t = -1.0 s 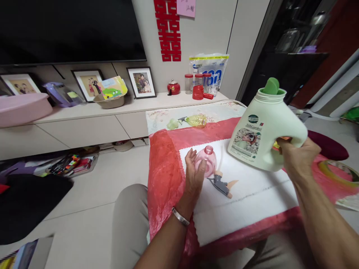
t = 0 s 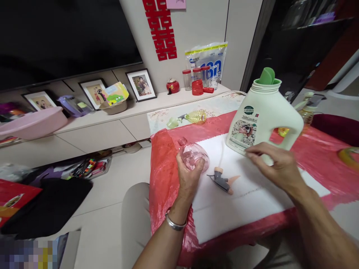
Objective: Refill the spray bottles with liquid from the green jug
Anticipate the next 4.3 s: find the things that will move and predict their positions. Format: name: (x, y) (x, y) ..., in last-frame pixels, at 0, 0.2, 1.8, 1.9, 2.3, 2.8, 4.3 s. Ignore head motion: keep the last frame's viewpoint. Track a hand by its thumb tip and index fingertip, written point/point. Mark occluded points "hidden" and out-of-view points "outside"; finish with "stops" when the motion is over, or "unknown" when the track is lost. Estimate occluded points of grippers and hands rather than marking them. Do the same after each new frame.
round pink bottle: (192, 156) (192, 157) (217, 168) (217, 168) (216, 167) (217, 168) (213, 169)
grey and peach spray head: (222, 182) (222, 182) hidden (291, 138) (235, 147) (237, 150) (224, 153)
left hand: (202, 158)/(185, 148) (203, 159)/(184, 149) (224, 182)/(209, 154) (224, 183)/(208, 154) (225, 183)/(208, 154) (225, 183)/(208, 154) (223, 171)/(215, 153)
right hand: (251, 155)/(247, 152) (235, 171)/(219, 170) unknown

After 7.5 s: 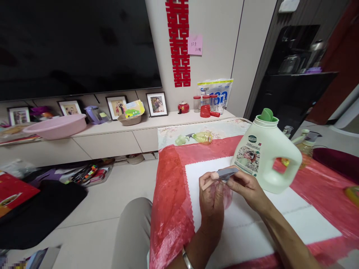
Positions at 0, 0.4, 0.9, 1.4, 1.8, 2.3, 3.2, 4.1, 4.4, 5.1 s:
round pink bottle: (223, 194) (223, 194) (223, 193) (223, 193) (223, 194) (223, 193) (223, 193) (220, 193) (222, 192) (228, 188)
grey and peach spray head: (225, 174) (224, 173) (224, 172) (224, 172) (224, 171) (224, 171) (224, 171) (223, 168) (223, 169) (236, 158)
left hand: (221, 182)/(223, 174) (222, 183)/(220, 175) (220, 183)/(219, 175) (220, 184)/(220, 176) (221, 185)/(219, 176) (220, 185)/(218, 176) (220, 186)/(218, 175) (212, 184)/(210, 174) (207, 182)/(209, 176) (205, 181)/(208, 176)
right hand: (227, 181)/(223, 178) (225, 181)/(222, 177) (223, 181)/(222, 175) (225, 182)/(218, 173) (221, 182)/(223, 178) (223, 183)/(218, 175) (221, 185)/(219, 176) (220, 191)/(215, 176) (222, 207)/(215, 171) (224, 198)/(225, 169)

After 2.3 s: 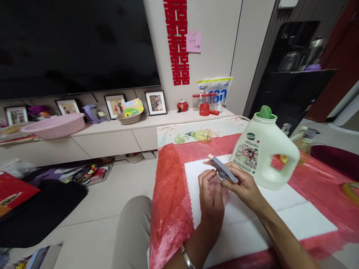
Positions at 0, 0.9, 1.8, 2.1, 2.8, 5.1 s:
grey and peach spray head: (223, 169) (222, 169) (221, 166) (222, 166) (234, 156) hidden
left hand: (218, 183)/(217, 173) (219, 183)/(216, 172) (210, 181)/(209, 172) (206, 179)/(208, 173) (204, 178)/(207, 174) (213, 180)/(209, 176)
right hand: (222, 180)/(217, 173) (219, 182)/(218, 173) (219, 188)/(214, 174) (221, 204)/(214, 169) (223, 195)/(224, 167) unknown

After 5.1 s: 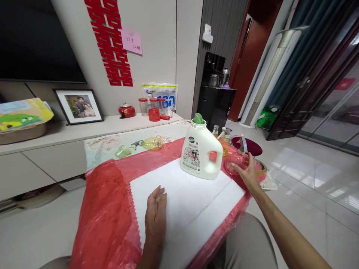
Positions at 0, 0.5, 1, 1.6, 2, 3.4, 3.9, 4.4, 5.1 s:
yellow ribbed spray bottle: (150, 143) (150, 143) (150, 143) (150, 143) (150, 143) (150, 143) (150, 143) (153, 143) (151, 156)
left hand: (163, 192)/(160, 188) (164, 192)/(160, 188) (165, 193)/(160, 188) (167, 193)/(160, 188) (167, 193)/(161, 188) (173, 227)/(175, 205) (150, 147)/(146, 144) (161, 140)/(157, 140) (157, 157)/(141, 150)

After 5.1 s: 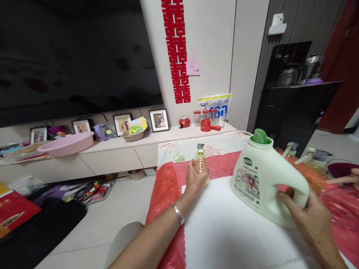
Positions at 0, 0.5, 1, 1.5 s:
yellow ribbed spray bottle: (201, 166) (210, 200) (217, 208) (216, 210)
left hand: (206, 169)/(194, 159) (216, 219)/(200, 189) (221, 223)/(205, 195) (224, 229)/(209, 196)
right hand: (280, 191)/(288, 187) (247, 203)/(247, 192) (222, 200)/(226, 191) (221, 199)/(219, 183)

